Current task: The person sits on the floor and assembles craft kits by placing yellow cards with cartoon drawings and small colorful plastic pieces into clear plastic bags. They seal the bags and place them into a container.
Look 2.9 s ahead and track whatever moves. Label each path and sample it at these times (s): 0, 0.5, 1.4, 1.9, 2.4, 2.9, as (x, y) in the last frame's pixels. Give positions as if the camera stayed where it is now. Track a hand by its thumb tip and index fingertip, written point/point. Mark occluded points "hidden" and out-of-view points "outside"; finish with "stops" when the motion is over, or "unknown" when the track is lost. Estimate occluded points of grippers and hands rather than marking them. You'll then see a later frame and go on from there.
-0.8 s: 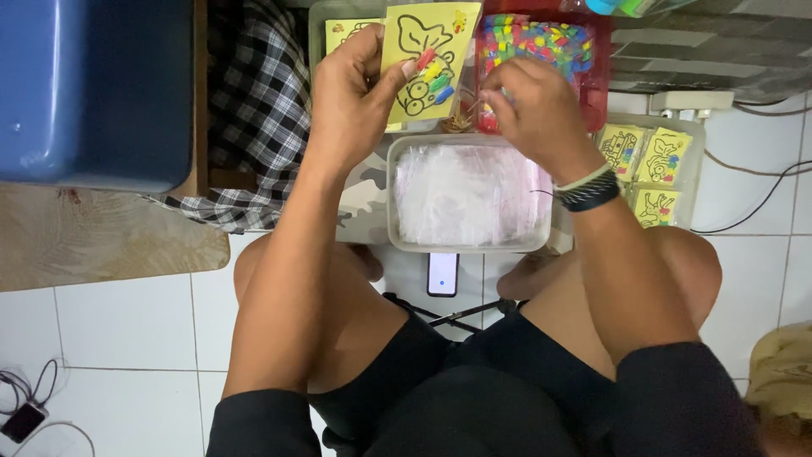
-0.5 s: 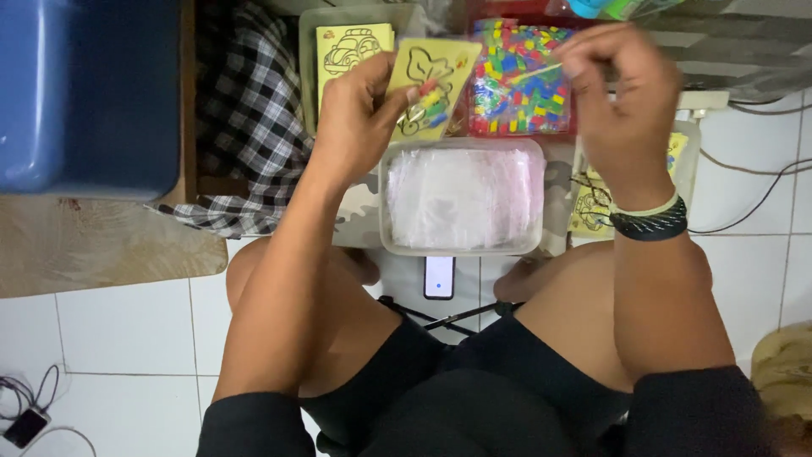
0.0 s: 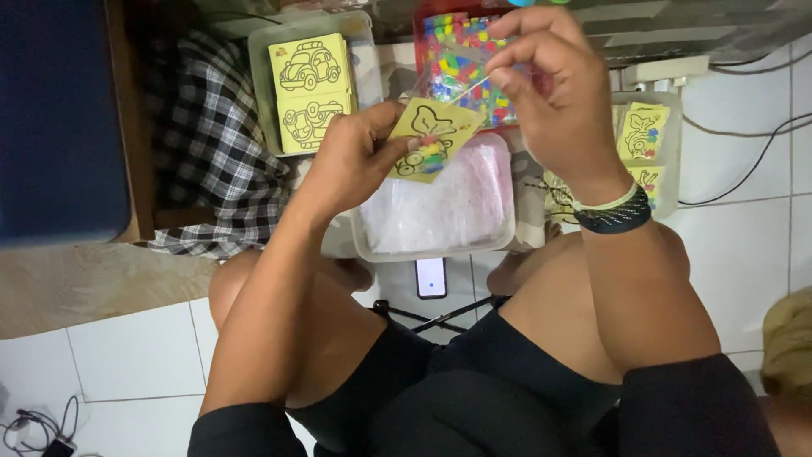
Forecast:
thin pale stick: (468, 89) (452, 145) hidden hidden hidden hidden
left hand: (420, 141)/(412, 139) (435, 154)/(442, 137) (426, 137)/(423, 139) (425, 136)/(430, 114) (412, 112)/(417, 117) (387, 93)/(410, 95)
right hand: (494, 66)/(489, 71) (449, 104)/(450, 100) (441, 107)/(432, 83) (457, 88)/(452, 95) (453, 85)/(448, 92) (457, 78)/(463, 107)

